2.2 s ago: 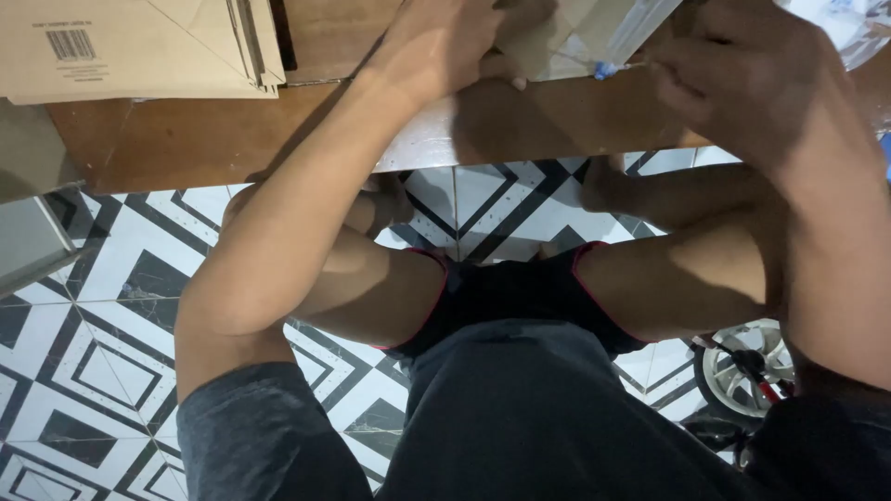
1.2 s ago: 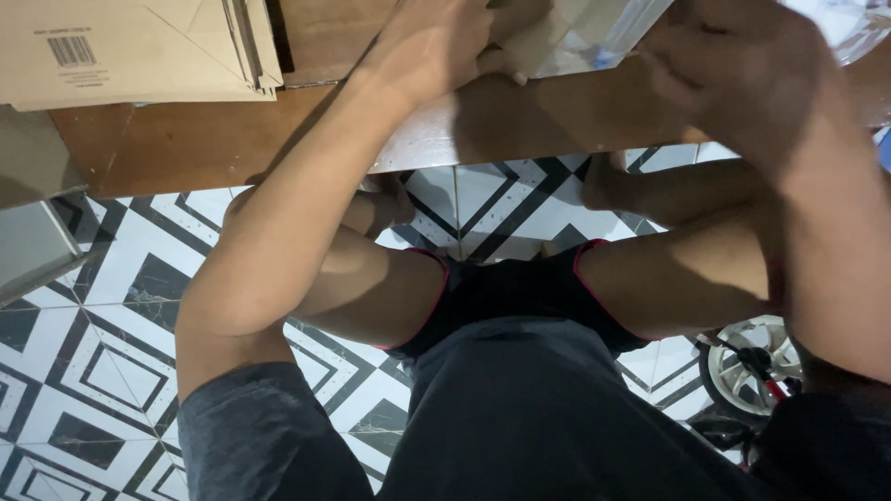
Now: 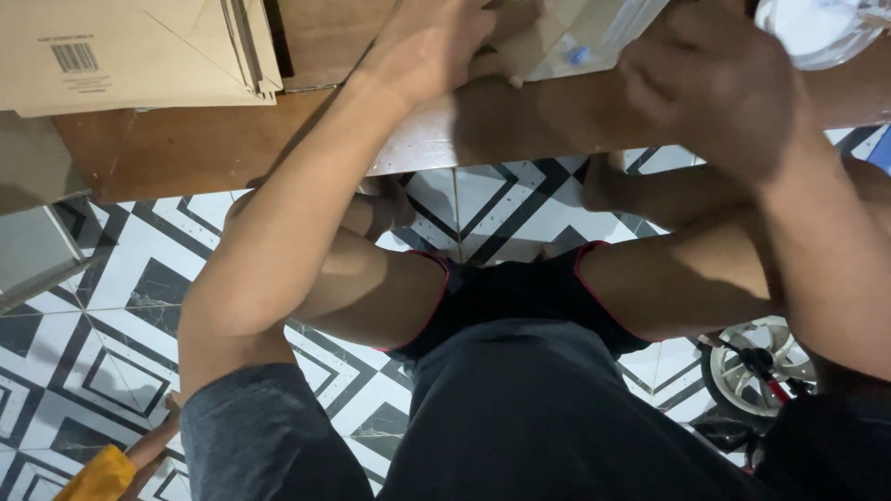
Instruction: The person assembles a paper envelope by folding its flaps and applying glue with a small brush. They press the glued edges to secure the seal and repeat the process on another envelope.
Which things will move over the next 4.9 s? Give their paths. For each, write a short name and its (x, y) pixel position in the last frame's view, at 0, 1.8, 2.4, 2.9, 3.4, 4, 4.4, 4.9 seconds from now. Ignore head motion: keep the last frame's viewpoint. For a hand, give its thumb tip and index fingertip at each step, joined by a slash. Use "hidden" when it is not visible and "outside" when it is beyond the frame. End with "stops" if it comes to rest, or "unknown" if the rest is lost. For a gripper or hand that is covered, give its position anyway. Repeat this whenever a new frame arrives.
thin glue brush with blue tip: (601, 60) (799, 46) stops
brown paper envelope with barcode: (574, 31) (546, 13) (539, 5) outside outside outside stops
left hand: (509, 66)/(486, 35) (463, 12)/(479, 3) (475, 11)/(490, 22) outside (458, 94)/(496, 15) (440, 90)/(451, 69) (460, 117)/(453, 75) (477, 150)/(469, 90)
right hand: (639, 60)/(635, 54) outside (570, 207)/(556, 142) (548, 173)/(533, 85) (512, 149)/(493, 78) (502, 139)/(476, 72) (499, 140)/(481, 72) (482, 126)/(472, 56)

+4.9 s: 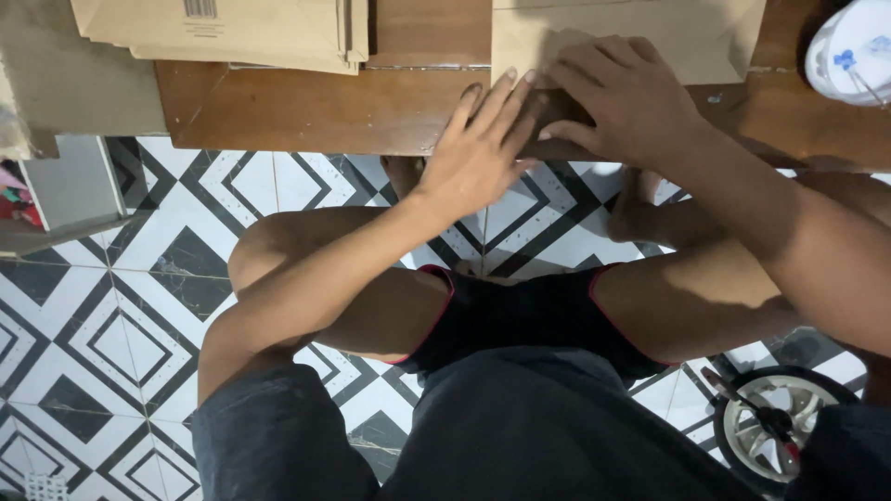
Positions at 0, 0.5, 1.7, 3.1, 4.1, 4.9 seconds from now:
brown paper envelope with barcode: (626, 25) (627, 25) (613, 24) (588, 7) (593, 15) (603, 13)
left hand: (537, 159)/(537, 101) (538, 174)/(533, 112) (551, 85)/(558, 31) (638, 74)/(651, 47) (642, 58)/(687, 21) (632, 71)/(664, 12)
right hand: (547, 136)/(547, 70) (531, 137)/(520, 75) (604, 77)/(608, 19) (688, 83)/(697, 33) (719, 91)/(725, 87) (638, 89)/(688, 8)

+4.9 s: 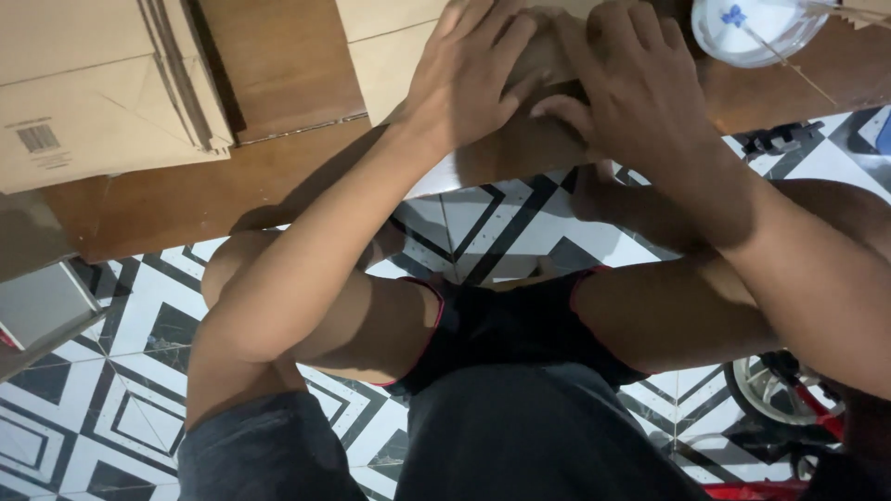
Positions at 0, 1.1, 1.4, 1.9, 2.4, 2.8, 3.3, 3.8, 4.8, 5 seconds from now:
brown paper envelope with barcode: (480, 31) (466, 49) (466, 48) (489, 31) (491, 28) (493, 27) (498, 32) (498, 36) (487, 38) (484, 36)
left hand: (528, 80)/(539, 20) (425, 86)/(425, 42) (414, 94)/(415, 48) (390, 109)/(391, 68) (381, 125)/(396, 104) (383, 134)/(396, 112) (395, 140)/(401, 118) (393, 143)/(393, 130) (404, 126)/(394, 117) (425, 107)/(417, 86)
right hand: (534, 99)/(559, 14) (533, 81)/(562, 38) (515, 64)/(551, 36) (512, 48)/(569, 32) (448, 137)/(427, 88) (439, 129)/(418, 92) (453, 89)/(436, 71) (452, 104)/(431, 80) (473, 58)/(449, 34) (466, 71)/(440, 33)

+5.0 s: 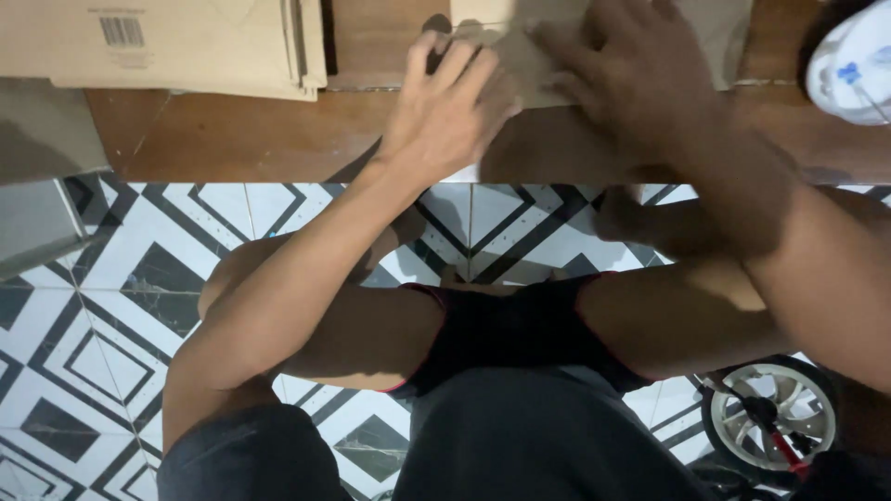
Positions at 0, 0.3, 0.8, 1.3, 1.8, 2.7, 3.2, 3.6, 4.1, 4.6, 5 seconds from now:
brown paper envelope with barcode: (592, 36) (583, 29) (583, 22) (564, 13) (558, 7) (552, 15) (556, 17) (569, 18) (586, 31) (592, 43) (574, 50)
left hand: (511, 99)/(508, 76) (509, 101)/(543, 45) (557, 90)/(547, 40) (590, 82)/(621, 22) (617, 75)/(654, 15) (613, 75)/(658, 41) (592, 67)/(637, 18) (602, 95)/(631, 80) (590, 173)/(600, 124) (566, 171)/(573, 119) (523, 157)/(519, 110)
right hand: (560, 69)/(543, 25) (598, 75)/(577, 38) (679, 60)/(677, 25) (682, 68)/(672, 23) (683, 87)/(674, 30) (689, 106)/(708, 63) (700, 120)/(713, 74) (684, 108)/(705, 75) (601, 162)/(616, 94) (620, 149)/(644, 98) (650, 130)/(674, 91)

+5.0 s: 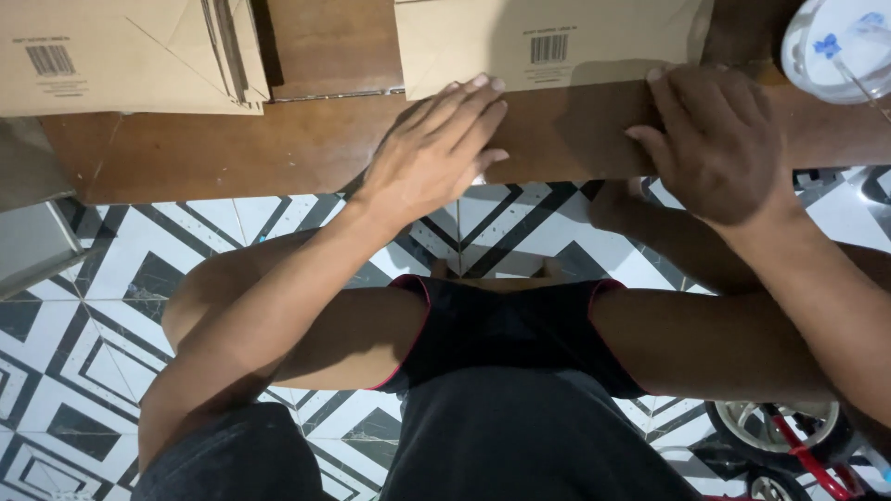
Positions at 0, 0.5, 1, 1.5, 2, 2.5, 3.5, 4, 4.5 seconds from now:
brown paper envelope with barcode: (551, 35) (546, 31) (550, 2) outside outside outside outside outside outside
left hand: (503, 148)/(497, 100) (465, 135)/(454, 88) (439, 84)/(415, 27) (446, 76)/(409, 5) (447, 50)/outside (459, 72)/(465, 53) (144, 33)/(153, 61) (271, 55)/outside (221, 103)/outside
right hand: (635, 118)/(658, 75) (641, 108)/(656, 64) (640, 88)/(653, 67) (590, 58)/outside (575, 1)/outside outside unknown

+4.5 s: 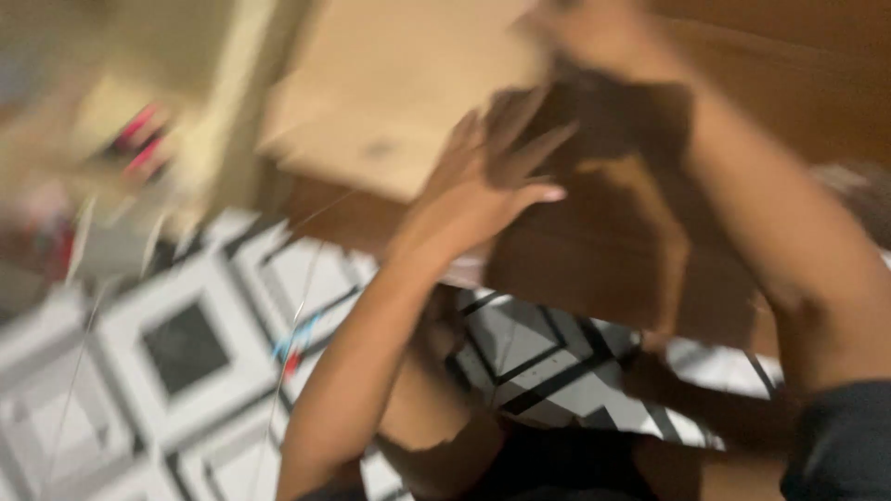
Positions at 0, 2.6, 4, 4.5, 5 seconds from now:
brown paper envelope with barcode: hidden (773, 177) (757, 216) (744, 207) (738, 206)
left hand: (567, 203)/(570, 128) (675, 239)/(719, 222) (648, 290)/(746, 215) (669, 272)/(720, 311) (674, 277)/(743, 300)

